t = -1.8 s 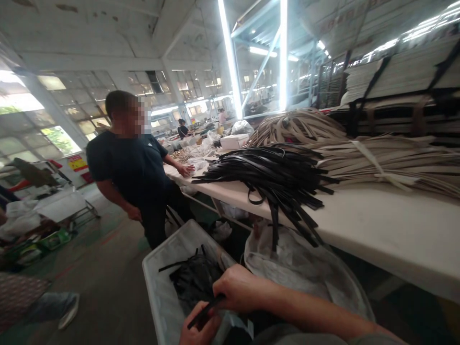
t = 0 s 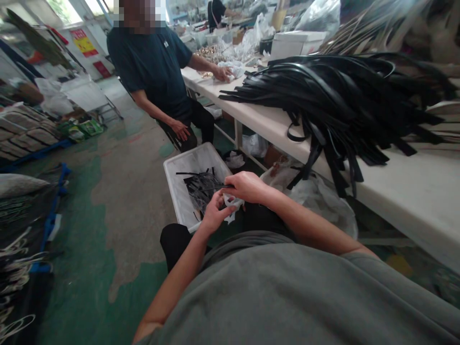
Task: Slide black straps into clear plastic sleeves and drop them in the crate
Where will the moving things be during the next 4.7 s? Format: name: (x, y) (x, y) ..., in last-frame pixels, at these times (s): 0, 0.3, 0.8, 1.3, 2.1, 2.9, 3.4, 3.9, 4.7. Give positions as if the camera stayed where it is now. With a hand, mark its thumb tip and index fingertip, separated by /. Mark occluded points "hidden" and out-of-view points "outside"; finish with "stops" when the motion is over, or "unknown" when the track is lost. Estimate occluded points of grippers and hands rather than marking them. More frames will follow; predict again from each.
black strap: (226, 187) (229, 168) (225, 157) (230, 159) (219, 195) (219, 195) (221, 193) (219, 195) (217, 200)
clear plastic sleeve: (231, 205) (231, 199) (223, 193) (211, 198) (215, 207) (221, 211) (212, 212) (203, 214) (200, 193)
right hand: (223, 188)/(230, 188) (231, 173)/(238, 174) (226, 161)/(231, 164) (223, 165)/(225, 173) (211, 202)/(215, 202) (212, 197)/(217, 198) (215, 195)/(219, 200) (217, 209)/(230, 217) (222, 207)/(232, 221)

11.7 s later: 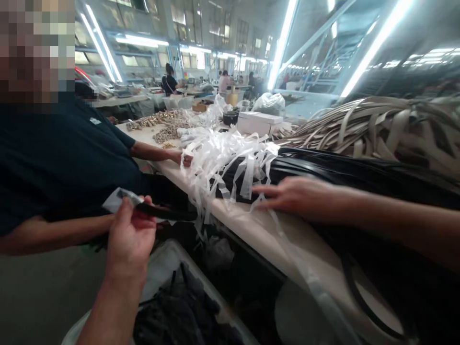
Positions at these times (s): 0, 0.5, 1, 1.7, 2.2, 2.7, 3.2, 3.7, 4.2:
black strap: (164, 213) outside outside outside outside outside outside outside outside
clear plastic sleeve: (119, 200) outside hidden hidden hidden hidden hidden hidden hidden
left hand: (127, 200)/(129, 200) outside unknown
right hand: (290, 152)/(289, 170) (318, 115)/(305, 121) unknown

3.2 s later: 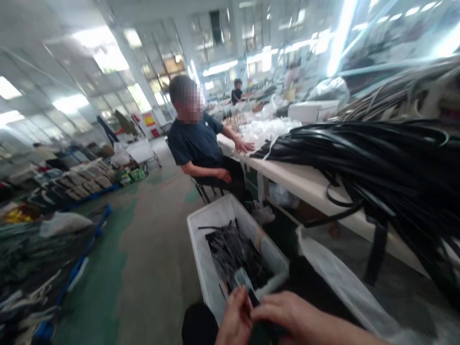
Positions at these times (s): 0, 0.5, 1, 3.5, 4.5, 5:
black strap: (252, 298) (246, 292) (240, 287) (263, 248) (235, 234) hidden
clear plastic sleeve: (242, 282) (236, 279) (230, 276) hidden (235, 234) hidden

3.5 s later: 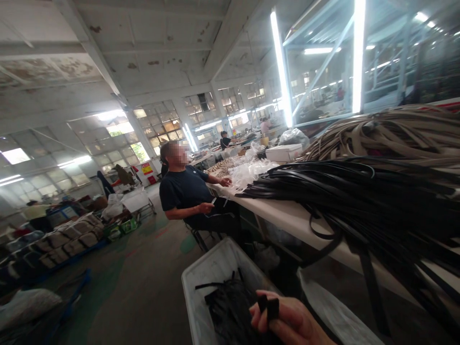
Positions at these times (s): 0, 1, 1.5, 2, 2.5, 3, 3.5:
black strap: (269, 307) (236, 291) hidden hidden hidden hidden hidden
clear plastic sleeve: hidden hidden hidden hidden (260, 335) outside outside

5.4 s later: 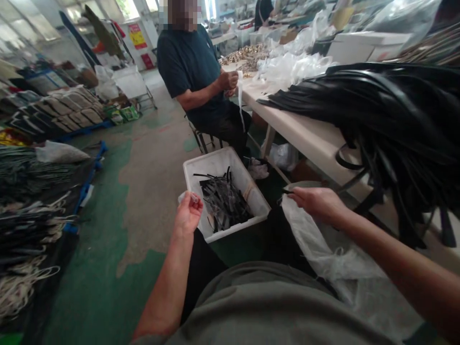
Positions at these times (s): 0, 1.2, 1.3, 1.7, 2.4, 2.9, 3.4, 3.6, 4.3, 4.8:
clear plastic sleeve: (183, 198) (221, 197) (215, 189) (213, 184) (225, 188) (216, 185) (225, 185) (223, 191) (246, 205) (234, 228)
black strap: (289, 192) (234, 202) (234, 199) (238, 195) (240, 194) (238, 193) (241, 191) (242, 199) (247, 206) (239, 234)
left hand: (189, 189)/(191, 195) (224, 191)/(224, 194) (214, 187)/(215, 190) (225, 187)/(225, 187) (232, 188)/(233, 189) (225, 184)/(227, 185) (230, 188)/(233, 190) (225, 185)/(227, 186) (236, 196)/(241, 197) (206, 184)/(211, 182)
right hand: (288, 191)/(299, 199) (234, 206)/(230, 200) (242, 209)/(238, 195) (246, 206)/(240, 185) (249, 201)/(242, 183) (251, 200)/(243, 182) (248, 197)/(240, 183) (250, 209)/(242, 192) (247, 204)/(233, 204) (267, 262)/(263, 270)

